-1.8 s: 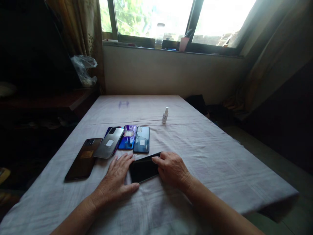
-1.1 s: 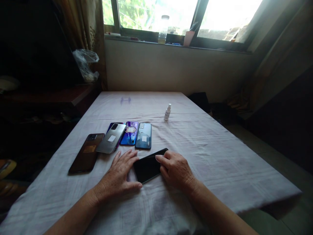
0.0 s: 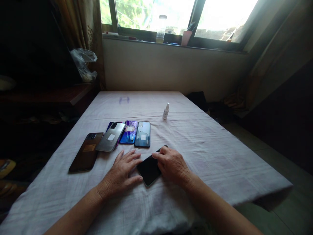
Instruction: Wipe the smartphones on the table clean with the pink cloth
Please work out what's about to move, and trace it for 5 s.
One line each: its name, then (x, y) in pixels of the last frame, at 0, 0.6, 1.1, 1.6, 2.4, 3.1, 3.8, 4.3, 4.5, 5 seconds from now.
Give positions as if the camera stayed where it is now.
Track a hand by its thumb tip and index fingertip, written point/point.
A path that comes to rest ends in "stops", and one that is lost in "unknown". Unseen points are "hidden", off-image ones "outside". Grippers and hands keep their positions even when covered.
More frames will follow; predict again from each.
mint-green smartphone with black screen: (153, 166) (157, 164) (158, 163) (161, 156) (161, 156) (159, 158) (165, 154) stops
small pink cloth: (154, 155) (173, 146) (177, 145) (174, 145) (163, 154) (155, 154) (147, 155) (149, 159) (148, 162) (158, 159)
left hand: (141, 178)/(143, 163) (140, 188)/(137, 155) (146, 183)/(142, 160) (151, 169)/(149, 151) (149, 171)/(147, 151) (151, 171)/(148, 152) (146, 171)/(144, 155) stops
right hand: (160, 159)/(153, 156) (177, 149)/(170, 144) (181, 144)/(175, 148) (178, 151)/(172, 146) (167, 156)/(161, 154) (165, 150)/(160, 148) (149, 159)/(142, 157) (153, 163)/(147, 163) (152, 165)/(146, 165) (164, 163)/(156, 159)

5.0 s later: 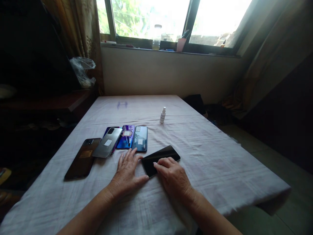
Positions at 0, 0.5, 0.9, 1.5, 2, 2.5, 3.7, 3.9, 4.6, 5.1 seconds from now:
small pink cloth: (155, 164) (152, 171) (176, 159) (160, 167) (164, 162) (175, 160) (170, 157) (168, 151) (172, 146) (171, 150)
left hand: (144, 176)/(143, 160) (144, 176)/(143, 160) (144, 176)/(143, 160) (143, 175)/(143, 159) (147, 176)/(144, 158) (139, 168)/(143, 151) (170, 177)/(161, 155) (169, 177)/(163, 154) (162, 175)/(157, 151) (154, 176)/(154, 152)
right hand: (161, 168)/(153, 164) (156, 174)/(150, 171) (181, 164)/(173, 160) (164, 171)/(159, 168) (170, 165)/(163, 164) (182, 162)/(172, 162) (177, 158)/(169, 158) (174, 154)/(166, 153) (177, 152)/(170, 148) (176, 152)/(169, 149)

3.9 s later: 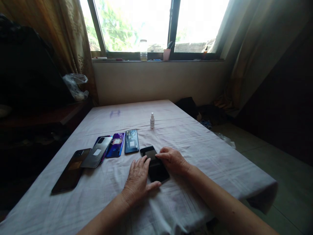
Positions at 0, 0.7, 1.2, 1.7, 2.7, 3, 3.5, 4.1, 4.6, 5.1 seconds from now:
mint-green smartphone with black screen: (155, 164) (152, 163) (149, 163) (148, 164) (148, 160) stops
left hand: (157, 182)/(151, 160) (151, 181)/(146, 157) (143, 182)/(143, 158) (141, 183)/(141, 158) (140, 178)/(138, 157) (140, 176)/(139, 154) (137, 172)/(139, 152) (135, 165)/(139, 155) (136, 167)/(143, 159) (136, 166)/(142, 158)
right hand: (162, 158)/(155, 158) (165, 155)/(158, 153) (165, 156)/(158, 153) (163, 155)/(157, 153) (160, 147)/(157, 146) (158, 146)/(154, 144) (163, 144)/(158, 140) (163, 147)/(156, 144) (160, 153)/(153, 149) (160, 153)/(152, 149)

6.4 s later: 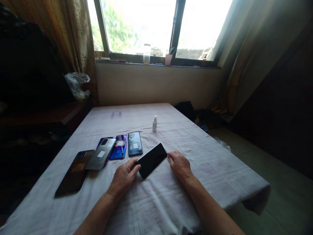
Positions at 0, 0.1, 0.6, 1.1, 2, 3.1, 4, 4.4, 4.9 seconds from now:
mint-green smartphone with black screen: (152, 161) (152, 160) (151, 161) (150, 161) (145, 159) (150, 157) (156, 161) (148, 165) (148, 165)
small pink cloth: (169, 155) (170, 152) (152, 153) (153, 155) (150, 154) (158, 142) (164, 155) (162, 153) (160, 153)
left hand: (140, 164)/(143, 161) (140, 163)/(141, 161) (142, 164)/(144, 160) (141, 162)/(141, 158) (141, 156)/(142, 152) (146, 157)/(148, 158) (149, 164)/(151, 162) (135, 176)/(139, 169) (136, 176)/(143, 169)
right hand: (170, 156)/(166, 155) (170, 152)/(166, 151) (156, 154)/(150, 151) (158, 157)/(150, 153) (154, 156)/(146, 150) (162, 146)/(155, 140) (166, 155)/(161, 152) stops

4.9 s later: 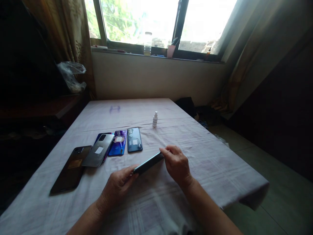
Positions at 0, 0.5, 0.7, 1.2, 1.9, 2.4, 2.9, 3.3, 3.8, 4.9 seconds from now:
mint-green smartphone with black screen: (149, 163) (147, 164) (146, 165) (144, 162) (152, 156) (155, 152) (153, 153) (154, 152) (142, 153) (149, 166)
small pink cloth: (161, 150) (158, 152) (148, 158) (146, 155) (158, 141) (162, 137) (152, 138) (156, 135) (171, 143) hidden
left hand: (136, 175)/(142, 167) (135, 174)/(142, 169) (135, 174)/(140, 171) (134, 168)/(136, 164) (148, 146)/(147, 140) (146, 155)/(149, 151) (148, 153)/(151, 148) (148, 151)/(152, 147) (138, 145)/(141, 145) (149, 177)/(152, 173)
right hand: (166, 153)/(160, 149) (162, 156)/(155, 151) (154, 160)/(147, 156) (152, 159)/(144, 153) (163, 145)/(154, 137) (167, 140)/(160, 134) (158, 141)/(151, 137) (162, 138)/(154, 134) (173, 142)/(170, 141) (168, 165)/(163, 165)

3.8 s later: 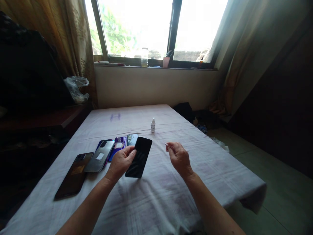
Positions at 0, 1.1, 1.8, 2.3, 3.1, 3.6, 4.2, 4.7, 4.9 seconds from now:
mint-green smartphone with black screen: (139, 157) (147, 170) (147, 168) (146, 174) (146, 174) (146, 174) (146, 174) (147, 174) (148, 169)
glossy gray-blue smartphone: (132, 141) (132, 141) (132, 141) (135, 145) (132, 139) (124, 139) (118, 146) (116, 151) (116, 151)
left hand: (136, 150)/(139, 150) (147, 181)/(150, 177) (145, 181)/(146, 169) (143, 157)/(141, 147) (140, 147)/(136, 143) (129, 150)/(126, 145) (129, 154)/(126, 148) (145, 183)/(142, 161) (148, 178)/(143, 160)
right hand: (169, 146)/(166, 145) (165, 169)/(161, 169) (165, 175)/(158, 176) (165, 171)/(159, 171) (164, 170)/(159, 171) (164, 170)/(159, 171) (165, 172)/(159, 172) (164, 170)/(158, 170) (163, 164)/(158, 164)

